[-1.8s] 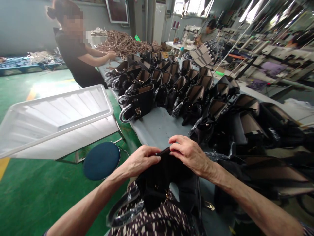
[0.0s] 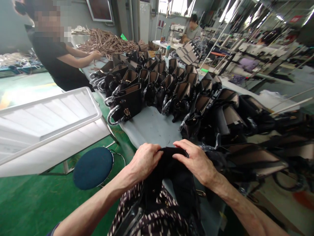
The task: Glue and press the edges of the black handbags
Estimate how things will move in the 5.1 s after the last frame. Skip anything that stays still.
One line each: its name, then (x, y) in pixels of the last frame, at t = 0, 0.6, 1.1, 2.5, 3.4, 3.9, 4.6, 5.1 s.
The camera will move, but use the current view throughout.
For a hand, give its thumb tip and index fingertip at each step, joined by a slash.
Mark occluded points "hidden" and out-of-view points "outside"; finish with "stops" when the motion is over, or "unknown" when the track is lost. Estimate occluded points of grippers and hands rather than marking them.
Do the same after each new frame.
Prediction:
black handbag shell with plastic-wrapped handles: (169, 182) (171, 180) (172, 183) (181, 191) (170, 174) (164, 169) (166, 181) (166, 182)
left hand: (162, 152)/(160, 160) (162, 152)/(161, 161) (164, 154)/(161, 164) (167, 174)/(162, 173) (160, 153)/(156, 163) (143, 164)/(148, 165) (146, 163)/(150, 171) (147, 165)/(147, 179)
right hand: (176, 154)/(172, 146) (174, 148)/(172, 151) (171, 152)/(168, 151) (170, 153)/(166, 154) (163, 148)/(162, 150) (167, 140)/(161, 145) (152, 157)/(153, 158) (153, 158)/(154, 161)

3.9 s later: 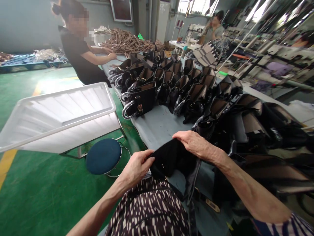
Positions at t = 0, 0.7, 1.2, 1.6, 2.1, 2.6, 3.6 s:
black handbag shell with plastic-wrapped handles: (174, 165) (176, 177) (176, 177) (177, 178) (180, 180) (190, 170) (205, 178)
left hand: (155, 157)/(159, 159) (158, 157)/(160, 165) (158, 158)/(157, 171) (163, 168)/(164, 163) (161, 157)/(162, 169) (168, 161)/(168, 166) (182, 181)/(183, 184)
right hand: (179, 138)/(172, 142) (163, 151)/(163, 153) (163, 153)/(165, 156) (164, 152)/(165, 154) (169, 150)/(166, 152) (222, 146)/(216, 144) (223, 160)/(221, 161)

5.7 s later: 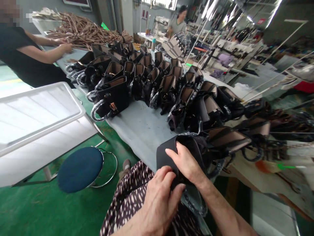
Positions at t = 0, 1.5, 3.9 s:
black handbag shell with plastic-wrapped handles: (179, 161) (152, 160) (167, 161)
left hand: (179, 186)/(179, 180) (127, 175)/(134, 171) unknown
right hand: (166, 148)/(167, 146) (167, 149)/(165, 150) (177, 151)/(176, 141)

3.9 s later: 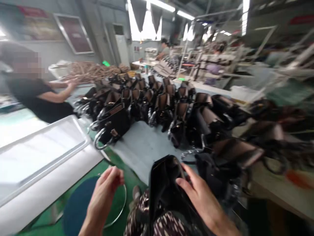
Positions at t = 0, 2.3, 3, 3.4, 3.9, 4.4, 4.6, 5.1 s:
black handbag shell with plastic-wrapped handles: (169, 190) hidden (160, 195) (164, 190) (162, 185) (150, 193) (152, 195) (153, 192)

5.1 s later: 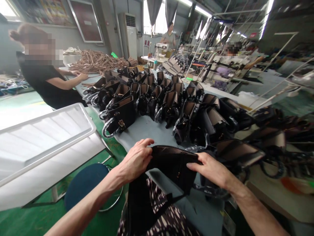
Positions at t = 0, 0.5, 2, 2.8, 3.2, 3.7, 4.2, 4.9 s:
black handbag shell with plastic-wrapped handles: (162, 176) (161, 169) (162, 166) (161, 167) (163, 166) (163, 167) (161, 168) (167, 177)
left hand: (152, 156)/(152, 162) (155, 154)/(156, 150) (156, 149)/(155, 153) (156, 149)/(156, 153) (157, 148)/(156, 152) (158, 148)/(157, 153) (158, 162)/(152, 140) (150, 164)/(158, 155)
right hand: (187, 165)/(186, 166) (183, 162)/(181, 163) (180, 152)/(181, 156) (173, 150)/(172, 151) (173, 148)/(174, 152) (166, 147)/(168, 151) (164, 146)/(167, 151) (173, 154)/(177, 159)

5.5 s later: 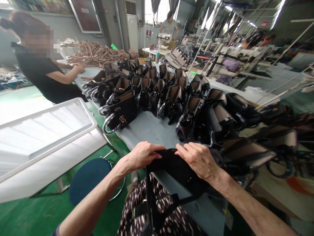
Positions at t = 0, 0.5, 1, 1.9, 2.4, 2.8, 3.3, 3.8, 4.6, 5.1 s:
black handbag shell with plastic-wrapped handles: (174, 176) (175, 179) (175, 178) (174, 181) (174, 183) (170, 187) (155, 179) (171, 180) (170, 178) (169, 176)
left hand: (161, 156)/(165, 150) (163, 154)/(165, 152) (162, 156)/(166, 154) (159, 158)/(159, 161) (159, 157)/(156, 163) (158, 170)/(156, 148) (136, 163)/(142, 160) (156, 161)/(161, 158) (146, 168)/(147, 155) (135, 173)/(133, 163)
right hand: (177, 151)/(177, 148) (175, 150)/(173, 150) (173, 152)/(173, 151) (167, 153)/(170, 156) (166, 155)/(167, 158) (159, 159)/(161, 159) (155, 153)/(161, 156) (171, 154)/(174, 157) (163, 150)/(167, 156) (165, 149)/(170, 156)

